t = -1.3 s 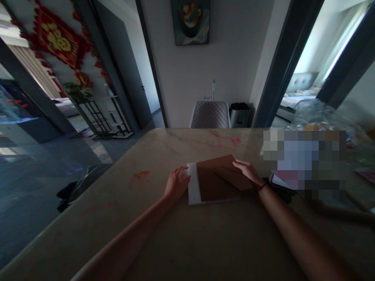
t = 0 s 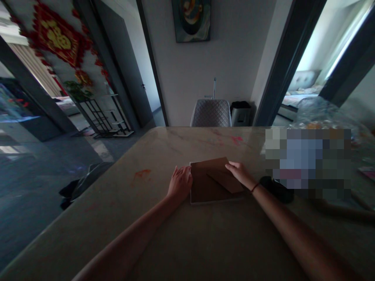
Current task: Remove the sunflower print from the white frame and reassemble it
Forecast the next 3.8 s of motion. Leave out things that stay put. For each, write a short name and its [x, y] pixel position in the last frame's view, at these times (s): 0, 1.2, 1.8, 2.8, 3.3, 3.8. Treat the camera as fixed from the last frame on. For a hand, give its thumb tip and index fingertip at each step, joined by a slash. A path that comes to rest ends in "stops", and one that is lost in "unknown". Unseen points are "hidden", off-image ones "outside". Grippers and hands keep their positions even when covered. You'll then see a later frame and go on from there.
brown backing board with stand: [214, 180] [212, 180] [212, 181] [212, 181] [211, 178] [209, 168]
white picture frame: [214, 183] [213, 182] [212, 181] [212, 181] [211, 178] [209, 168]
left hand: [190, 175]/[193, 170] [191, 174]/[193, 170] [205, 193]/[197, 170] [204, 199]/[200, 172] [202, 184]/[197, 170] [204, 189]/[205, 174]
right hand: [226, 165]/[225, 162] [226, 175]/[223, 163] [227, 178]/[223, 165] [220, 187]/[224, 165] [226, 167]/[225, 170] [223, 164]/[222, 158]

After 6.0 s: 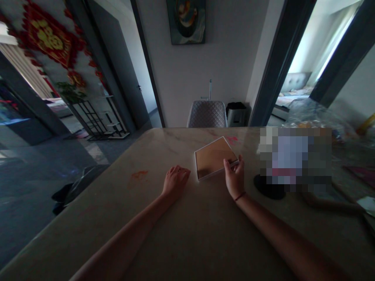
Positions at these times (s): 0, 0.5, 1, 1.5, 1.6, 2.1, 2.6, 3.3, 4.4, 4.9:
brown backing board with stand: [213, 158] [214, 154] [193, 159] hidden hidden hidden hidden hidden hidden hidden
white picture frame: [214, 158] [217, 155] [203, 153] [198, 164] [198, 161] [200, 156] stops
sunflower print: hidden hidden hidden [198, 163] [197, 160] [200, 156] stops
left hand: [189, 172]/[190, 174] [190, 170]/[191, 175] [182, 166]/[193, 172] [183, 166]/[187, 165] [184, 167]/[187, 164] [186, 168]/[187, 163] unknown
right hand: [226, 160]/[238, 154] [210, 171]/[214, 165] [209, 176]/[207, 165] [204, 179]/[208, 170] [207, 175]/[213, 166] [219, 169]/[220, 163] [218, 168]/[220, 165] [218, 166]/[220, 165] [224, 162]/[223, 166] [216, 166]/[219, 165]

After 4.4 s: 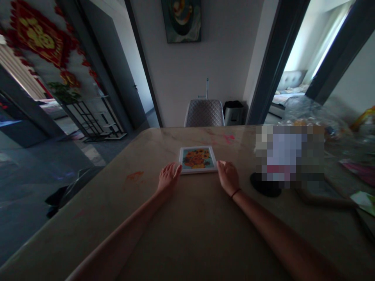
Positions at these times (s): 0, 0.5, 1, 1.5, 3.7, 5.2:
brown backing board with stand: hidden hidden hidden hidden [199, 179] [196, 170]
white picture frame: [197, 159] [197, 158] [196, 150] [195, 152] [208, 166] [196, 171]
sunflower print: [197, 158] [197, 157] [196, 150] [195, 152] hidden hidden
left hand: [179, 169]/[179, 165] [181, 168]/[181, 163] [181, 170]/[177, 160] [182, 171]/[178, 156] [188, 180]/[188, 174] [171, 163]/[171, 170]
right hand: [220, 161]/[219, 165] [212, 166]/[215, 164] [212, 167]/[214, 162] [211, 169]/[213, 164] [211, 167]/[212, 163] [222, 160]/[219, 158]

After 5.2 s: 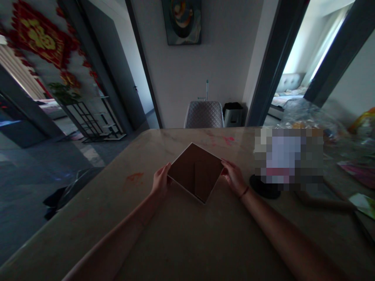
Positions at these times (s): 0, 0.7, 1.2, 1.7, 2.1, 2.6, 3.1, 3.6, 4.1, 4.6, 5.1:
brown backing board with stand: [196, 172] [193, 159] [198, 163] [198, 165] [197, 165] [200, 167] [200, 168] [200, 168] [200, 168] [198, 162] [196, 164]
white picture frame: [196, 173] [193, 160] [198, 164] [198, 166] [197, 166] [200, 168] [200, 168] [200, 168] [200, 169] [198, 162] [196, 165]
left hand: [171, 164]/[171, 172] [173, 165]/[174, 169] [179, 173]/[181, 175] [181, 176]/[180, 177] [190, 180]/[191, 178] [194, 187]/[200, 184] [193, 185]/[199, 184] [193, 185]/[199, 185] [182, 175]/[183, 173] [182, 171]/[181, 167] [180, 171]/[182, 168]
right hand: [222, 162]/[219, 159] [215, 165]/[215, 158] [222, 166]/[216, 161] [222, 172]/[216, 163] [206, 175]/[209, 161] [208, 176]/[211, 167] [209, 173]/[209, 167] [209, 172]/[209, 168] [209, 174]/[211, 164] [208, 172]/[209, 159] [208, 171]/[209, 160]

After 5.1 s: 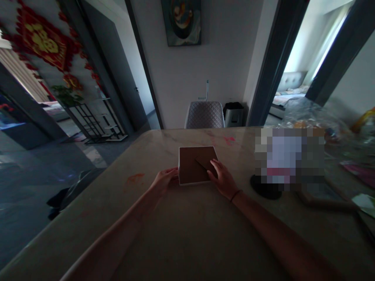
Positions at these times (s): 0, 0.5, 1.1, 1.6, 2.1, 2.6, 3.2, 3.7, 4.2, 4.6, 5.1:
brown backing board with stand: [197, 165] [198, 166] [194, 172] [192, 177] [193, 180] [193, 178] [193, 177] [194, 170] [202, 156] [208, 152] [221, 156]
white picture frame: [197, 165] [198, 167] [194, 173] [192, 178] [193, 181] [194, 180] [195, 179] [196, 181] [196, 180] stops
sunflower print: hidden hidden hidden hidden hidden hidden hidden [194, 194] [196, 186] [197, 179] [197, 178]
left hand: [180, 171]/[183, 168] [181, 173]/[182, 168] [177, 171]/[174, 162] [174, 170]/[173, 161] [174, 169]/[175, 165] stops
right hand: [208, 171]/[209, 161] [209, 172]/[209, 161] [207, 177]/[205, 166] [207, 180]/[203, 170] [207, 183]/[203, 173] [206, 180]/[203, 172] [206, 179]/[202, 170] [209, 174]/[206, 167] [215, 167]/[214, 161] [220, 164]/[219, 157] [225, 163]/[225, 158]

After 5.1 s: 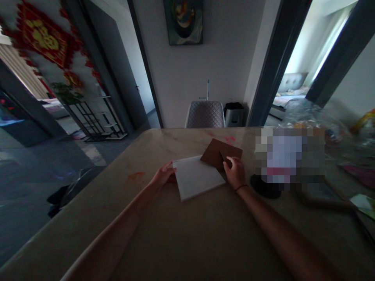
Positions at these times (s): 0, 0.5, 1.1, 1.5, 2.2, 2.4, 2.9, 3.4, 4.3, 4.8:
brown backing board with stand: [221, 155] [235, 159] stops
left hand: [178, 169]/[179, 163] [178, 170]/[178, 162] [174, 167]/[169, 157] [173, 167]/[173, 160] [187, 177]/[185, 168] [186, 178]/[186, 169] [187, 178]/[186, 168] [202, 187]/[202, 175] [206, 192]/[206, 179] [206, 193]/[205, 178]
right hand: [225, 162]/[226, 158] [235, 164]/[232, 161] [216, 170]/[213, 166] [215, 172]/[211, 168] [210, 173]/[211, 166] [210, 172]/[210, 166] [210, 172]/[208, 167] [211, 172]/[208, 167] [210, 173]/[208, 162] [215, 169]/[216, 158]

